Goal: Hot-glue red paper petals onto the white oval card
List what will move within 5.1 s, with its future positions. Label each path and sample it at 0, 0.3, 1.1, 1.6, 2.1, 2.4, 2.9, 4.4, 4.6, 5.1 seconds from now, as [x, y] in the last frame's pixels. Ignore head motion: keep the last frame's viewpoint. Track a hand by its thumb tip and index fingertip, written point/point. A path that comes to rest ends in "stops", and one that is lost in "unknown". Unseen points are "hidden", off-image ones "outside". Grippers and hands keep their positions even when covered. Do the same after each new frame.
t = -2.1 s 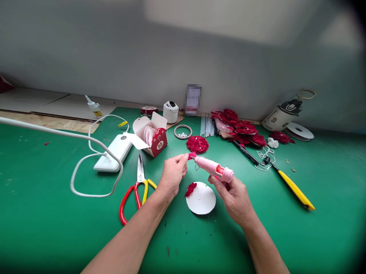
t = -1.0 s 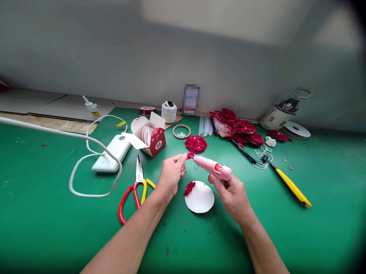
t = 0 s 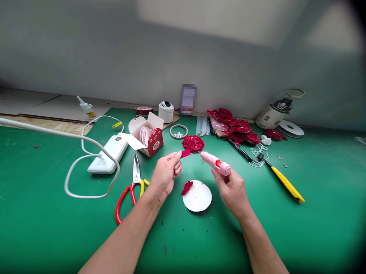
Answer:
pink hot glue gun: [217, 164] [230, 157] [231, 162] stops
red paper petal: [185, 154] [183, 152] [183, 157] [183, 156] [186, 155] [192, 162] [194, 162] [194, 164] [195, 165] [192, 159]
left hand: [184, 152]/[177, 163] [182, 150]/[174, 160] [183, 153]/[183, 157] [182, 152]/[189, 151] [182, 152]/[186, 155] [191, 158]/[195, 166] [193, 159]/[196, 169] [196, 160]/[199, 170] [197, 160]/[199, 169] [198, 159]/[196, 165]
right hand: [215, 171]/[213, 168] [226, 161]/[225, 162] [214, 176]/[210, 177] [183, 167]/[180, 168] [194, 162]/[193, 164] [198, 163]/[198, 167] [199, 162]/[199, 167] [201, 164]/[199, 169] [201, 163]/[198, 162] [195, 161]/[199, 164]

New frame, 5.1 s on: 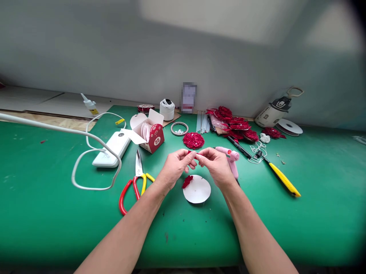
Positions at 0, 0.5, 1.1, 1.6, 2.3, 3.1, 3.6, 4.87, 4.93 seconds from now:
red paper petal: [192, 154] [191, 151] [191, 151] [192, 151] [191, 154] [194, 162] [193, 162] stops
left hand: [198, 153]/[196, 159] [195, 153]/[194, 155] [193, 153]/[195, 157] [194, 153]/[192, 153] [189, 156]/[194, 155] [195, 167]/[196, 171] [195, 164]/[195, 166] [195, 162]/[195, 162] [194, 163]/[195, 162]
right hand: [195, 155]/[198, 158] [195, 153]/[194, 154] [195, 153]/[196, 154] [195, 153]/[196, 153] [197, 159]/[191, 159] [197, 166]/[192, 163] [194, 162]/[195, 165] stops

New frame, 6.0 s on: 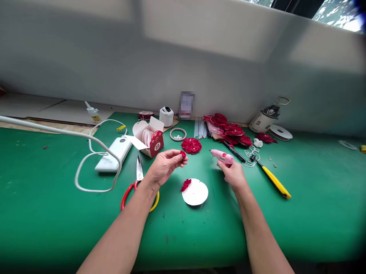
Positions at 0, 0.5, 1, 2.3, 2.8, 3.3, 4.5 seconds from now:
pink hot glue gun: [224, 158] [216, 162] [215, 164] [215, 164] [214, 165] [216, 179] [214, 176]
red paper petal: [183, 155] [185, 154] [185, 155] [186, 157] [184, 155] [193, 165] [195, 191]
left hand: [186, 156]/[185, 156] [187, 156]/[187, 157] [188, 156]/[188, 156] [187, 158]/[188, 160] [186, 156]/[186, 157] [196, 167]/[194, 165] [192, 191]/[197, 191]
right hand: [218, 161]/[216, 158] [212, 169]/[205, 165] [210, 171]/[205, 169] [211, 171]/[205, 170] [212, 169]/[200, 162] [215, 186]/[203, 178] [212, 183]/[202, 173]

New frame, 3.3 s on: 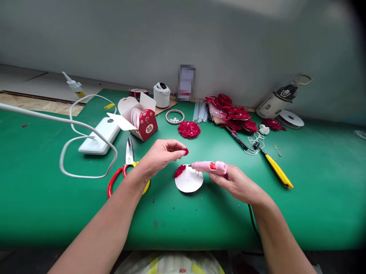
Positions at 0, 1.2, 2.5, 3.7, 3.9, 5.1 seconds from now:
red paper petal: [186, 151] [187, 179] [188, 167] stops
left hand: [189, 153]/[188, 151] [184, 179]/[190, 179] [187, 167]/[190, 167] [184, 163]/[187, 165] stops

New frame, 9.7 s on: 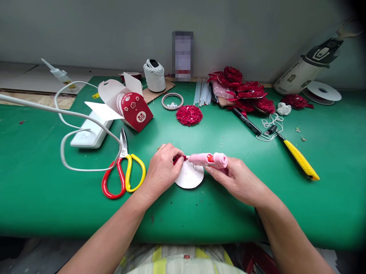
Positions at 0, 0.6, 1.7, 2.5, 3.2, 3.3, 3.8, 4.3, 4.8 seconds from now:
pink hot glue gun: [209, 161] [210, 162] [211, 165] [210, 163] [210, 164] [209, 165] [210, 171] stops
right hand: [206, 167]/[193, 156] [207, 168]/[193, 156] [209, 172]/[197, 165] [208, 169]/[197, 162] [209, 169]/[204, 171] [209, 171]/[211, 178] [209, 176]/[216, 183] [209, 173]/[220, 180] [209, 175]/[218, 182]

